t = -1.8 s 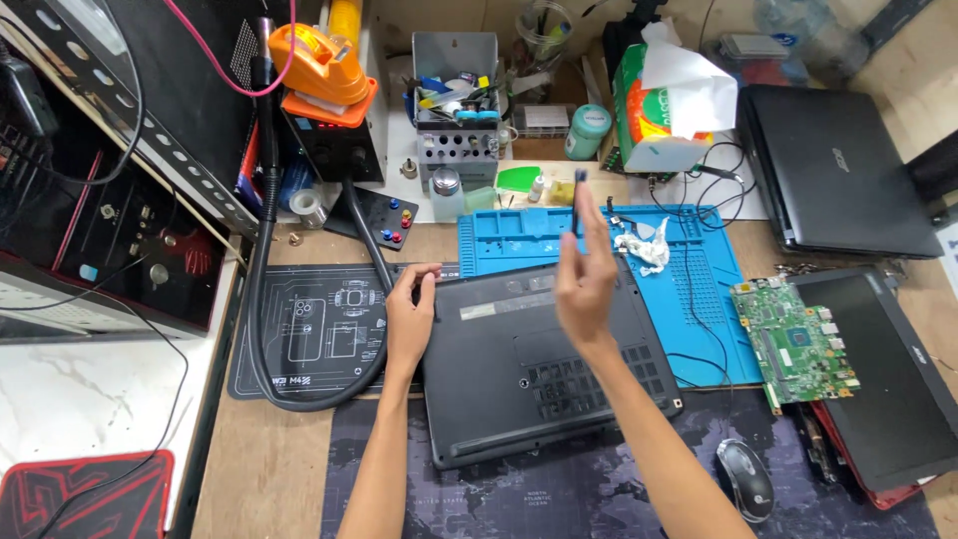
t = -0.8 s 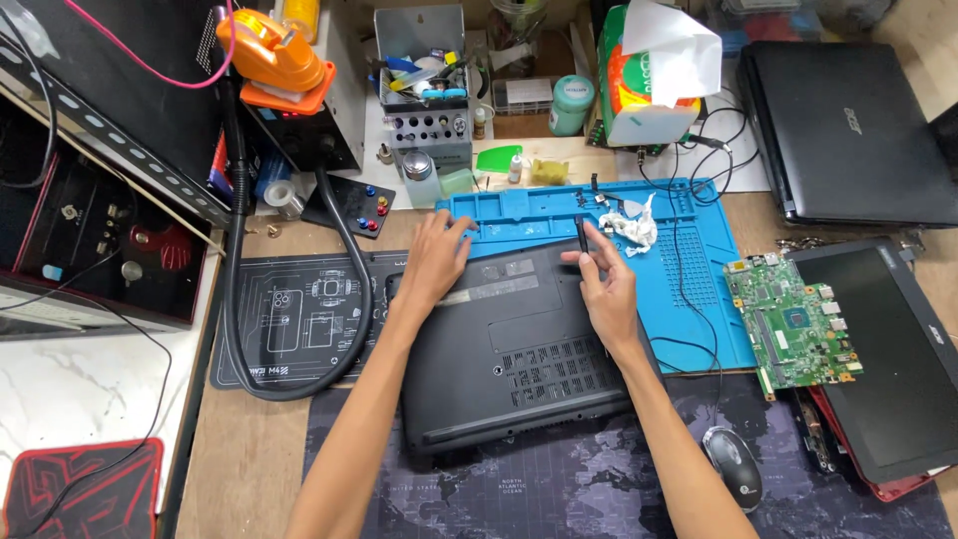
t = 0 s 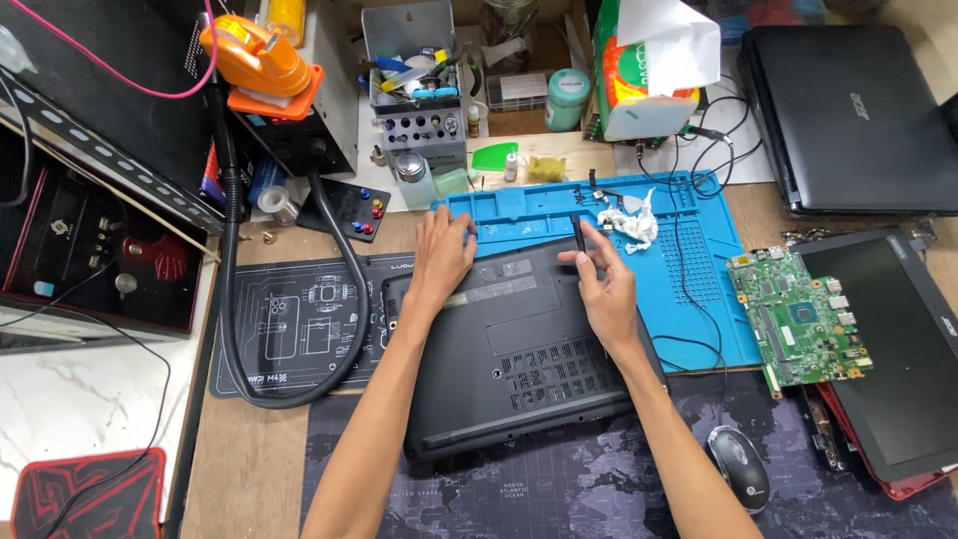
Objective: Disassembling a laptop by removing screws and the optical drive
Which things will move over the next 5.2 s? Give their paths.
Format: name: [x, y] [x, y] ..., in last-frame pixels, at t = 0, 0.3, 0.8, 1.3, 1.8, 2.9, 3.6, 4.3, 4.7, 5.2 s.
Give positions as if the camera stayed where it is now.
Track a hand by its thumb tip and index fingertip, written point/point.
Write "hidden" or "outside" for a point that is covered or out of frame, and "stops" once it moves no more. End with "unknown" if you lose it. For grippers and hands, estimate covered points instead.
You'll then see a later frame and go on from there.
precision screwdriver with black handle and blue cap: [581, 243] [583, 242] [604, 271] [586, 311] [578, 316] [621, 318] [602, 331] [594, 327] stops
left hand: [467, 238]/[469, 235] [470, 233]/[466, 235] [501, 267]/[495, 264] [495, 344]/[494, 340] [493, 341]/[497, 335] [508, 350]/[494, 312] [531, 365]/[523, 323] stops
right hand: [584, 259]/[581, 223] [588, 254]/[584, 222] [604, 245]/[587, 252] [607, 306]/[613, 294] [600, 315]/[610, 302] [644, 318]/[712, 294] [603, 334]/[634, 315] [607, 328]/[618, 312] [595, 336]/[637, 326] [602, 329]/[627, 315]

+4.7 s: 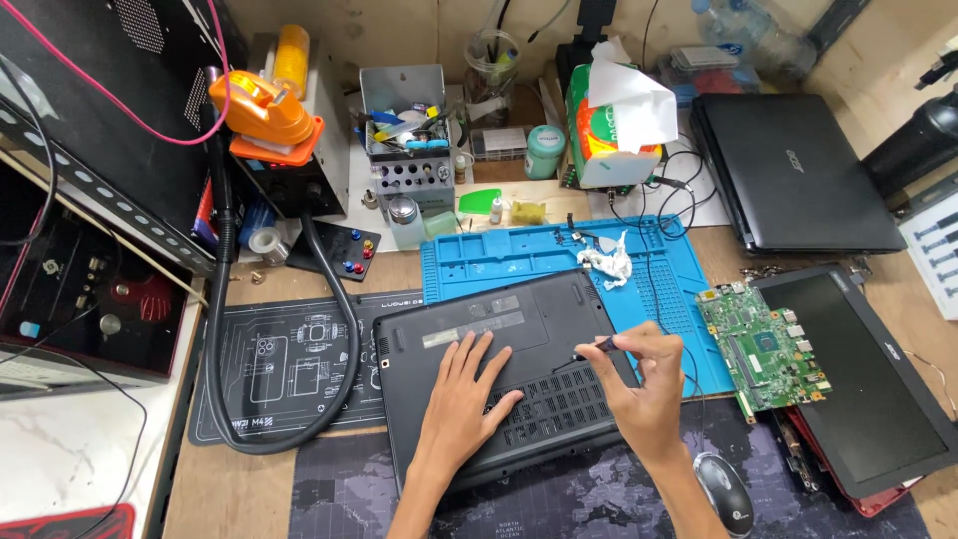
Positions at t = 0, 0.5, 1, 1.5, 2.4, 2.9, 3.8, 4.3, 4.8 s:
black laptop with vented bottom cover: [504, 382] [504, 382] [504, 382] [508, 387] [553, 383] [521, 369] [528, 395] [517, 390] [506, 380]
precision screwdriver with black handle and blue cap: [588, 353] [584, 349] [582, 342] [639, 326] [689, 382] [664, 360] [706, 419] [728, 418] [732, 407]
left hand: [520, 393]/[509, 347] [520, 391]/[509, 346] [413, 362]/[379, 345] [398, 347]/[401, 339] [426, 381]/[412, 330] [402, 341]/[385, 308] [385, 368]/[381, 352] [361, 376]/[359, 355] [343, 381]/[342, 362]
right hand: [585, 357]/[624, 345] [592, 349]/[614, 336] [603, 343]/[614, 329] [646, 310]/[632, 303] [714, 372]/[683, 384] [676, 352]/[651, 365] [733, 415]/[696, 422] [751, 414]/[712, 423] [760, 406]/[713, 416]

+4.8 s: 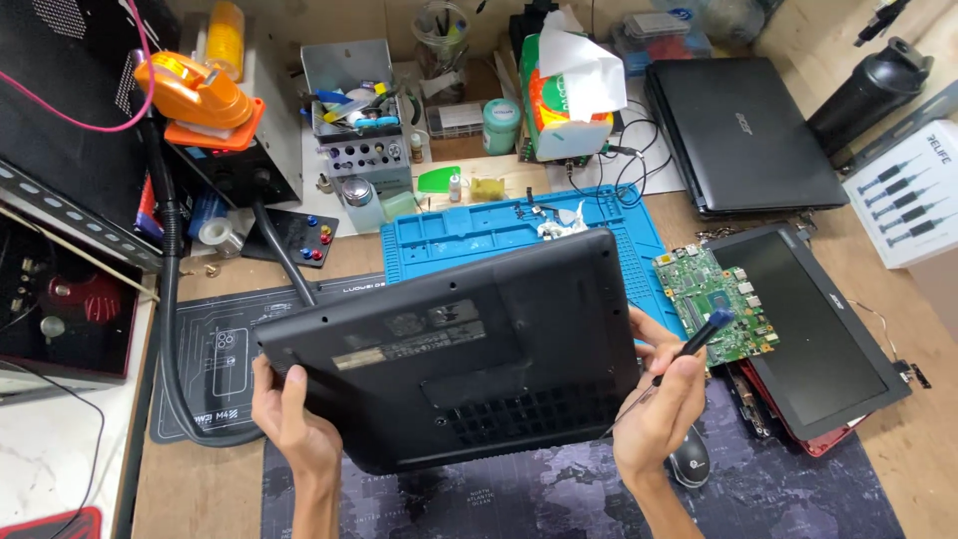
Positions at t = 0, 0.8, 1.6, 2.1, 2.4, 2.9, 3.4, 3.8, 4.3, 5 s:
precision screwdriver with black handle and blue cap: [672, 364] [659, 350] [625, 323] [589, 309] [588, 308] [561, 315] [548, 309] [547, 311] [470, 296] [314, 308]
left hand: [297, 369]/[296, 351] [291, 355]/[295, 334] [253, 354]/[325, 300] [343, 315]/[340, 304] [373, 322]/[351, 304] [367, 319]/[352, 298] [414, 261]/[405, 261] [414, 256]/[414, 262] [318, 328]/[319, 327] [312, 333]/[314, 331]
right hand: [695, 360]/[656, 374] [681, 339]/[641, 369] [638, 308]/[617, 332] [595, 309]/[584, 336] [591, 306]/[581, 333] [568, 299]/[558, 296] [566, 302]/[571, 295] [565, 302]/[570, 295] [472, 297]/[478, 283] [307, 316]/[313, 311]

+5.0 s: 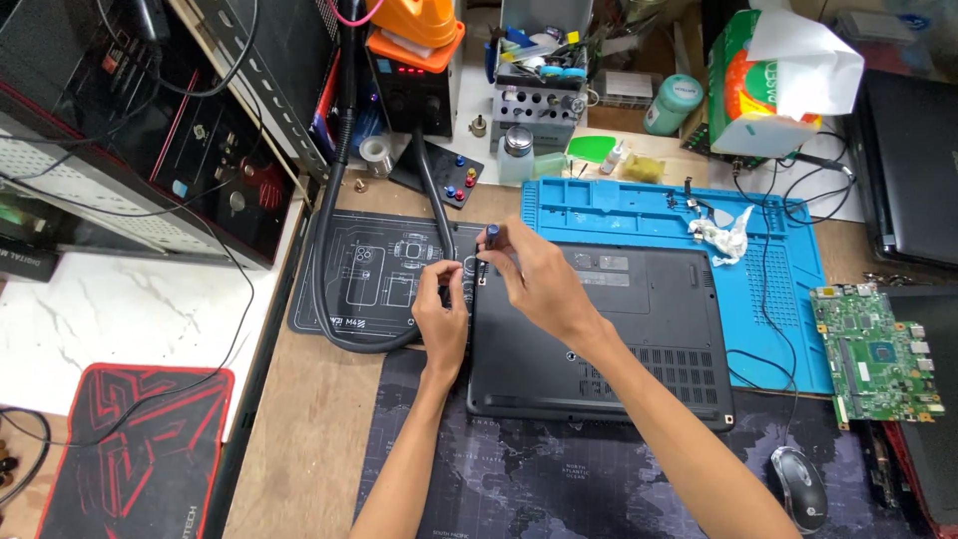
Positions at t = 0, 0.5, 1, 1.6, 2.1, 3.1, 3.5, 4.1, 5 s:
precision screwdriver with black handle and blue cap: [488, 246] [494, 243] [517, 225] [515, 222] [525, 192] [495, 195] [488, 208] [490, 210] [498, 209]
left hand: [454, 268]/[457, 267] [459, 268]/[462, 267] [464, 269]/[467, 266] [472, 270]/[469, 257] [500, 279]/[463, 238] [487, 272]/[437, 236] [489, 278]/[453, 239] [490, 277]/[465, 239] [489, 278]/[467, 243]
right hand: [480, 252]/[485, 248] [498, 246]/[483, 231] [531, 221]/[524, 205] [510, 219]/[526, 205] [533, 186]/[553, 151] [494, 183]/[499, 157] [475, 194]/[484, 177] [476, 201]/[492, 184] [483, 202]/[501, 184]

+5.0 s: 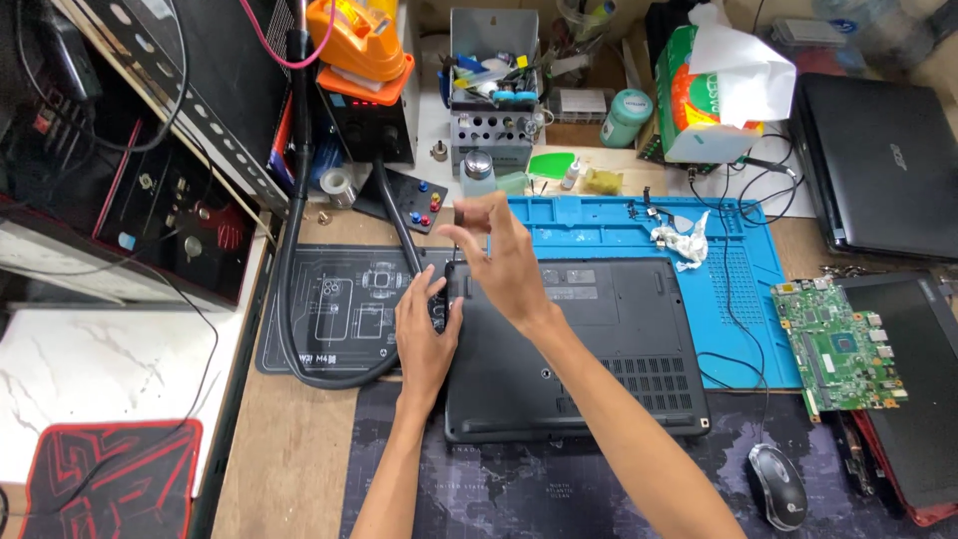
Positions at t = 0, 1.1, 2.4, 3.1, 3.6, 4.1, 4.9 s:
precision screwdriver with black handle and blue cap: [457, 235] [611, 246] [617, 322] [625, 332] [638, 347] [803, 306] [754, 277]
left hand: [458, 301]/[433, 268] [442, 302]/[447, 280] [532, 330]/[536, 315] [523, 326]/[525, 323] [529, 331]/[532, 334] [643, 384]/[628, 326] [639, 382]/[630, 326]
right hand: [441, 229]/[458, 210] [627, 249]/[641, 248] [651, 324]/[660, 314] [659, 336]/[669, 327] [667, 350]/[679, 349] [818, 307]/[909, 303] [764, 272]/[793, 258]

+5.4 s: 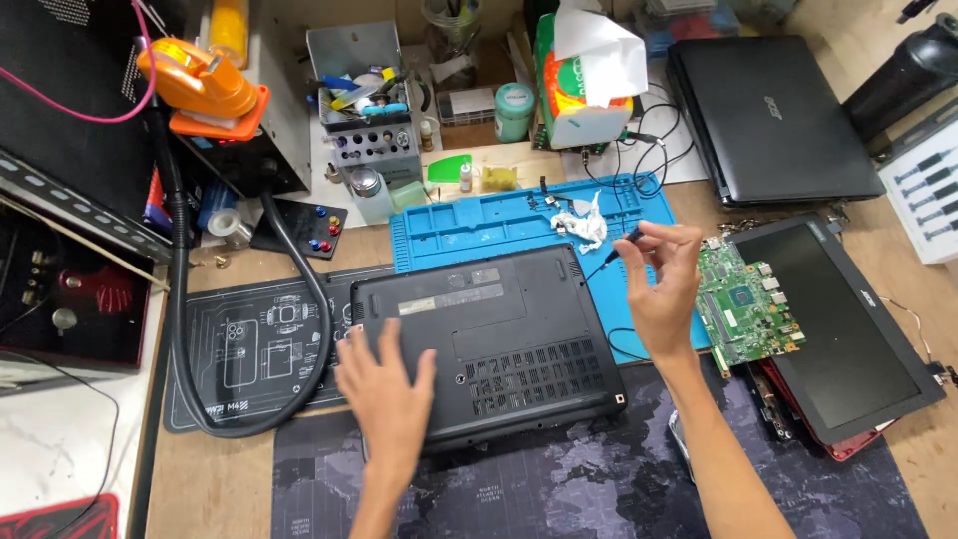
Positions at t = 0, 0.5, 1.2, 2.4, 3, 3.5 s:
precision screwdriver with black handle and blue cap: [615, 253] [623, 255] [621, 253] [617, 249] [614, 252] [604, 295]
left hand: [429, 352]/[390, 322] [365, 335]/[357, 320] [389, 327]/[384, 310] [413, 239]/[414, 241] [413, 265]/[414, 270] [432, 322]/[435, 326]
right hand: [620, 245]/[646, 231] [630, 240]/[663, 230] [635, 234]/[658, 227] [632, 230]/[653, 225] [625, 234]/[650, 227] [617, 290]/[671, 283]

